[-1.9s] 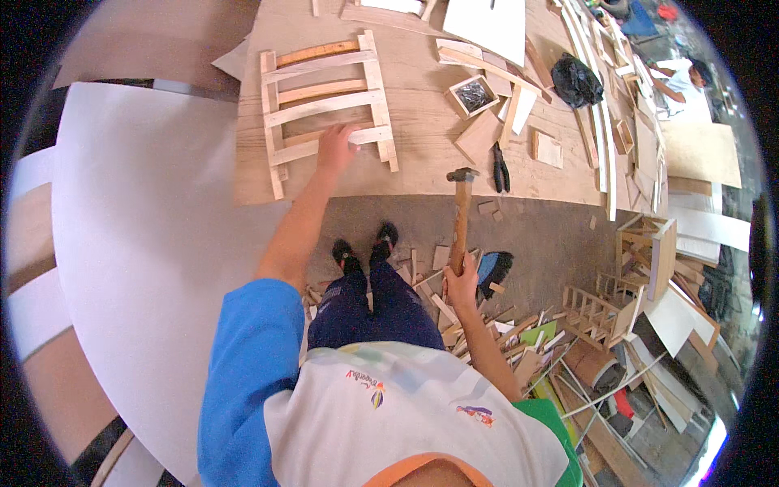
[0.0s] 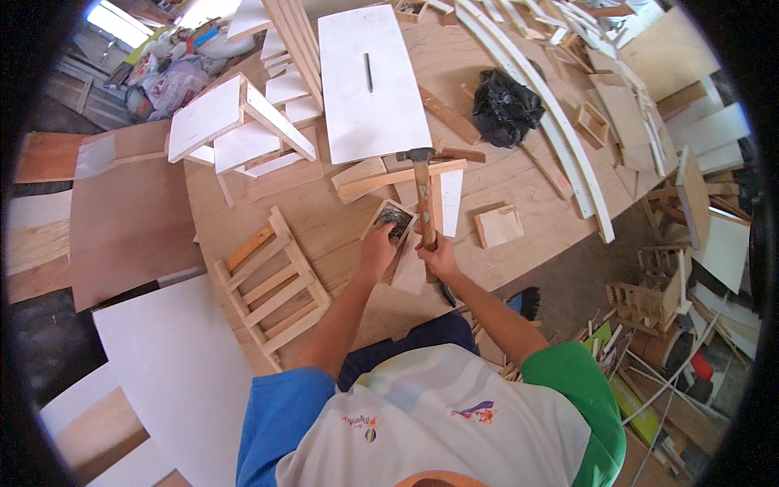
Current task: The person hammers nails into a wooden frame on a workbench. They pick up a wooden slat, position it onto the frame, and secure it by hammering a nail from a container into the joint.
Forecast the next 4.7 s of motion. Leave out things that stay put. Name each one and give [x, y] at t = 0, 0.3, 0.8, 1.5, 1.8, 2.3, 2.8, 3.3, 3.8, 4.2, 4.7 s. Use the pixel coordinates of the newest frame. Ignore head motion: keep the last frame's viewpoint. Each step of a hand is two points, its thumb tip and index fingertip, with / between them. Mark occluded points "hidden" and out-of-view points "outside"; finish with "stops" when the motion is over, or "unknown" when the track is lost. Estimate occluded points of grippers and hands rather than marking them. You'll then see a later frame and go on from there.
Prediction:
claw hammer with wooden handle: [425, 207] [407, 197] [426, 194] [421, 193] [407, 184] [412, 178] [414, 183] [459, 207] [456, 211] [461, 213] [463, 212]
left hand: [395, 239]/[395, 226] [393, 233]/[394, 229] [376, 230]/[376, 230] [386, 228]/[387, 229] [391, 226]/[393, 226] [390, 229]/[393, 228] [397, 229]/[398, 219] [391, 231]/[393, 221] [393, 220]/[398, 214] [387, 229]/[394, 220] [392, 218]/[392, 216]
right hand: [420, 251]/[419, 234] [419, 245]/[414, 227] [431, 236]/[430, 221] [425, 239]/[424, 229] [404, 228]/[408, 220] [404, 216]/[409, 213] [412, 222]/[416, 219] [446, 242]/[452, 240] [447, 251]/[451, 247] [449, 253]/[455, 250] [454, 252]/[458, 250]

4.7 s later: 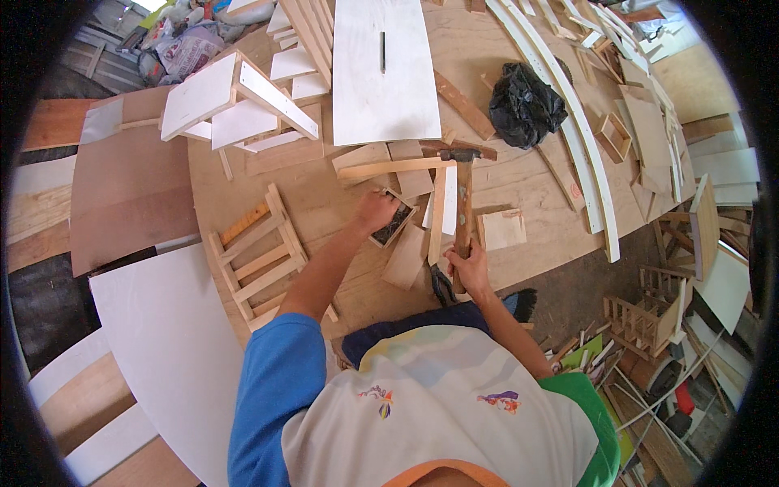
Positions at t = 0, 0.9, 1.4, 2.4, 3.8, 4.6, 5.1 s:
claw hammer with wooden handle: [464, 212] [475, 217] [481, 217] [300, 287] [250, 296] [261, 293] [269, 296]
small metal nail: hidden hidden hidden [308, 332] [267, 339] [253, 322] [258, 317]
left hand: [390, 207]/[391, 205] [395, 209]/[392, 208] [397, 201]/[392, 200] [312, 328]/[312, 329] [269, 342]/[268, 338] [253, 324]/[252, 321] [257, 320]/[255, 315]
right hand: [448, 252]/[453, 250] [457, 256]/[462, 252] [464, 256]/[470, 250] [312, 331]/[314, 317] [267, 330]/[262, 315] [269, 326]/[268, 311] [277, 329]/[274, 314]

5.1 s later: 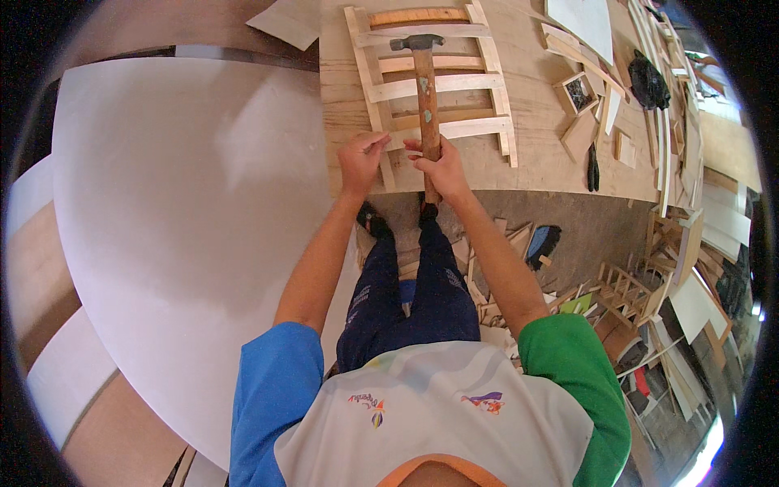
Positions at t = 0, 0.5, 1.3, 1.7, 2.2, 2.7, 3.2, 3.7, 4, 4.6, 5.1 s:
claw hammer with wooden handle: [427, 110] [439, 116] [452, 130] [447, 148] [435, 180] [433, 174] stops
right hand: [418, 160]/[416, 139] [426, 165]/[426, 144] [437, 181]/[439, 157] [443, 217]/[454, 207] [448, 239]/[461, 229] [453, 227]/[461, 212] stops

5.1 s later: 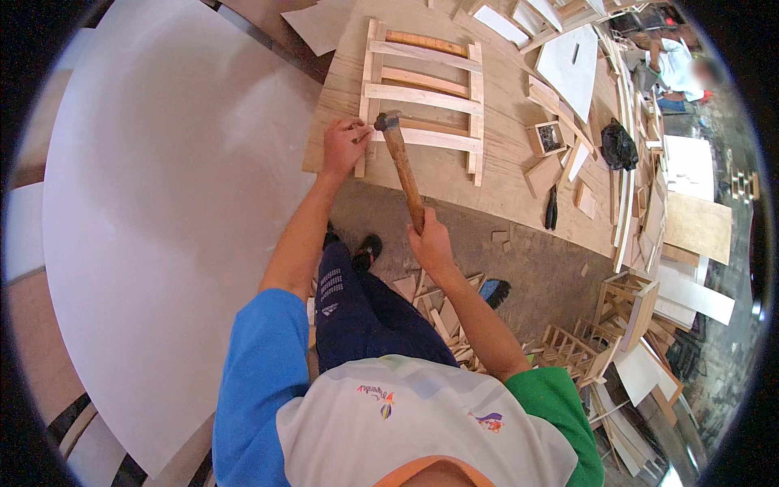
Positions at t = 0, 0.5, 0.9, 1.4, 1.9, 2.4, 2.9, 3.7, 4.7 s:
claw hammer with wooden handle: [403, 168] [400, 172] [399, 173] [410, 169] [403, 170] [402, 167] [403, 171] [403, 168] [470, 141]
right hand: [411, 226]/[422, 214] [411, 227]/[421, 218] [412, 227]/[421, 216] [417, 227]/[427, 216] [411, 225]/[422, 214] [412, 224]/[421, 213] [415, 227]/[423, 216] [415, 226]/[424, 214] [450, 186]/[462, 184]

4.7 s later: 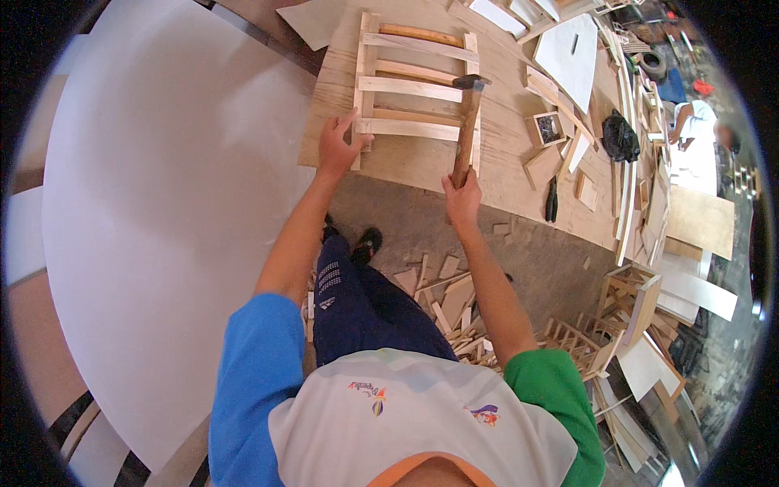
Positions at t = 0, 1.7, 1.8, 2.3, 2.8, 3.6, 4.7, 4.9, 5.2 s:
claw hammer with wooden handle: [466, 131] [444, 110] [445, 110] [501, 116] [515, 107] [516, 70] stops
left hand: [373, 139]/[355, 112] [368, 144]/[346, 116] [368, 143]/[346, 116] [359, 143]/[344, 127] [347, 74]/[337, 67] [366, 28]/[357, 22] [375, 52]/[374, 15] [372, 57]/[383, 19] [371, 54]/[386, 19]
right hand: [447, 178]/[459, 176] [420, 144]/[432, 140] [420, 144]/[432, 140] [480, 157]/[492, 154] [509, 142]/[521, 133] [425, 55]/[424, 45] [417, 62]/[418, 42] stops

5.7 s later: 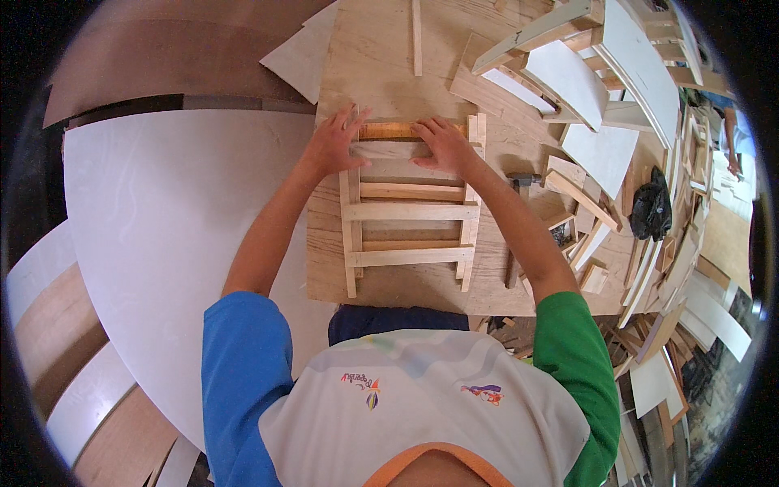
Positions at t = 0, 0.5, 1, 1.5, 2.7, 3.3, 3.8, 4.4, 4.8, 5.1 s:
left hand: [366, 158]/[369, 109] [366, 145]/[364, 108] [353, 118]/[350, 94] [335, 153]/[325, 130] [373, 278]/[350, 257] [378, 277]/[354, 257] [344, 210]/[331, 195] [346, 223]/[338, 202] [353, 238]/[348, 215] [353, 234]/[349, 213]
right hand: [416, 158]/[415, 126] [426, 157]/[418, 129] [427, 157]/[415, 134] [419, 159]/[410, 134] [355, 112]/[357, 91] [362, 121]/[363, 99] [445, 196]/[451, 181] [392, 244]/[386, 227] [393, 221]/[383, 203] [395, 224]/[383, 206]

